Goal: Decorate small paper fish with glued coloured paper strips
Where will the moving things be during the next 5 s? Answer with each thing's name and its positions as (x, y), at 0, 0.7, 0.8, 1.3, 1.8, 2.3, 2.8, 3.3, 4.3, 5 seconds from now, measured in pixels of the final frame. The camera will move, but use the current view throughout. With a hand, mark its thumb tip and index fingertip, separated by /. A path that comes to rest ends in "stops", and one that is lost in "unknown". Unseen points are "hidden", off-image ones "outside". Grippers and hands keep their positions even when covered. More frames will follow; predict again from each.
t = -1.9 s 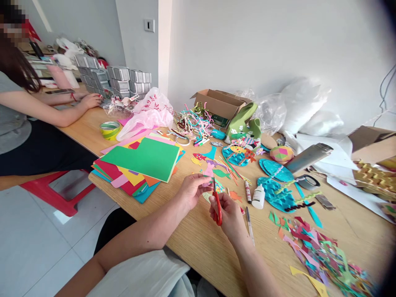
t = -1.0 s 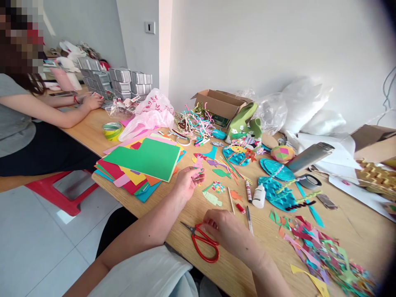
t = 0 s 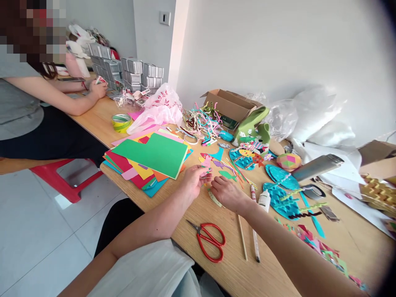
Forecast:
pink paper fish with green stripes: (206, 174) (221, 179) (223, 182) (230, 190) (228, 189) (229, 190) (228, 192) stops
left hand: (209, 169)/(209, 168) (227, 183)/(221, 183) (229, 185)/(223, 186) (232, 192)/(228, 193) (231, 191)/(229, 192) (231, 192)/(228, 193) (231, 194)/(230, 196) (232, 195)/(229, 198) (234, 194)/(230, 198) (231, 193)/(228, 197)
right hand: (213, 190)/(214, 194) (237, 190)/(237, 193) (237, 193)/(237, 196) (236, 197)/(237, 200) (235, 194)/(232, 194) (232, 196)/(230, 197) (230, 196)/(229, 197) (229, 197)/(228, 198) stops

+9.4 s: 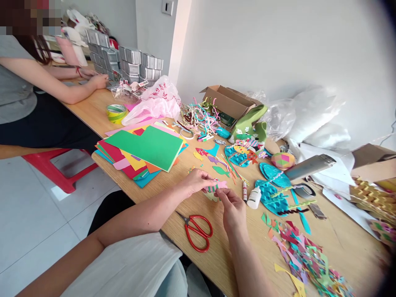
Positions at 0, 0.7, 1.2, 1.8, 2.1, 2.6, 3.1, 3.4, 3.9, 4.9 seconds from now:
pink paper fish with green stripes: (215, 186) (215, 186) (216, 187) (216, 188) (216, 190) (217, 191) (217, 191) (216, 189) (215, 189) (203, 172)
green paper strip: (217, 187) (217, 187) (217, 187) (218, 193) (219, 196) (221, 199) (220, 199) (220, 195) (217, 191) (212, 172)
left hand: (219, 184)/(217, 185) (219, 184)/(216, 185) (220, 184)/(217, 186) (218, 184)/(217, 187) (220, 186)/(218, 189) (220, 188)/(219, 192) (220, 188)/(218, 192) (219, 186)/(217, 189) (222, 187)/(217, 189) (211, 168)/(205, 170)
right hand: (218, 189)/(216, 192) (217, 189)/(215, 194) (218, 188)/(216, 193) (220, 187)/(216, 192) (219, 188)/(216, 189) (221, 187)/(220, 194) (220, 187)/(220, 194) (222, 187)/(218, 190) (218, 189)/(217, 194) (199, 232)/(202, 229)

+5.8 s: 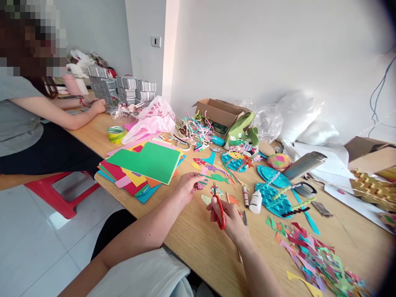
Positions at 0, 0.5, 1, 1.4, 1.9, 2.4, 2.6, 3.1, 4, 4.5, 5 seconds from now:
red-handled scissors: (218, 207) (215, 207) (215, 207) (215, 207) (217, 207) (217, 207) (217, 207) (217, 207) (204, 236) stops
pink paper fish with green stripes: (202, 181) (206, 185) (208, 187) (207, 187) (209, 188) (209, 188) (209, 188) (209, 188) (198, 180) (202, 182) (204, 184)
green paper strip: (210, 177) (214, 181) (217, 184) (216, 185) (218, 186) (219, 186) (219, 186) (219, 187) hidden hidden hidden
left hand: (208, 178)/(204, 178) (209, 182)/(207, 181) (211, 185)/(209, 184) (212, 184)/(210, 184) (212, 185)/(210, 184) (213, 186)/(211, 185) (213, 186)/(211, 186) (212, 186)/(210, 185) (200, 175)/(199, 174) (206, 182)/(204, 180) (208, 186)/(206, 183)
right hand: (209, 199)/(208, 213) (207, 198)/(209, 214) (208, 198)/(209, 213) (208, 198)/(208, 212) (209, 197)/(208, 212) (209, 197)/(206, 211) (210, 197)/(206, 211) (210, 197)/(207, 212) (210, 239)/(208, 240) (216, 205)/(214, 208) (215, 197)/(212, 199)

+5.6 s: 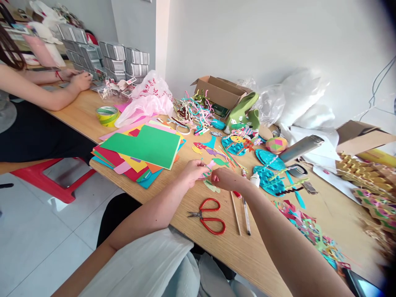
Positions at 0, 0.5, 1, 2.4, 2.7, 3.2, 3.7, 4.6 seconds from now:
pink paper fish with green stripes: (208, 169) (208, 169) (208, 169) (224, 176) (224, 178) (224, 177) (221, 170) (218, 179)
left hand: (213, 171)/(209, 169) (214, 171)/(209, 169) (212, 171)/(209, 169) (225, 180)/(221, 177) (227, 186)/(223, 182) (227, 180)/(223, 176) (223, 173)/(218, 169) (223, 182)/(221, 179)
right hand: (215, 183)/(213, 185) (213, 184)/(212, 186) (215, 185)/(213, 187) (226, 187)/(226, 189) (225, 189)/(227, 192) (226, 184)/(228, 190) (224, 179)/(223, 184) (224, 185)/(224, 189)

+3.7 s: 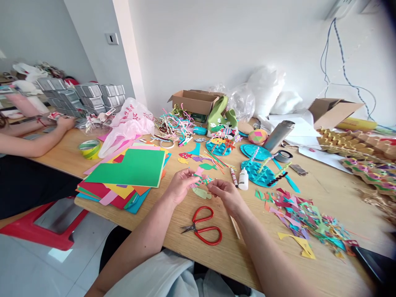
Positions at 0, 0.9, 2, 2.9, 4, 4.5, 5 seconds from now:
pink paper fish with green stripes: (200, 177) (202, 186) stops
left hand: (202, 179)/(199, 177) (206, 188)/(205, 186) (204, 189)/(207, 190) (205, 188)/(207, 190) (206, 188)/(208, 191) (205, 178)/(209, 188) (205, 179)/(209, 189)

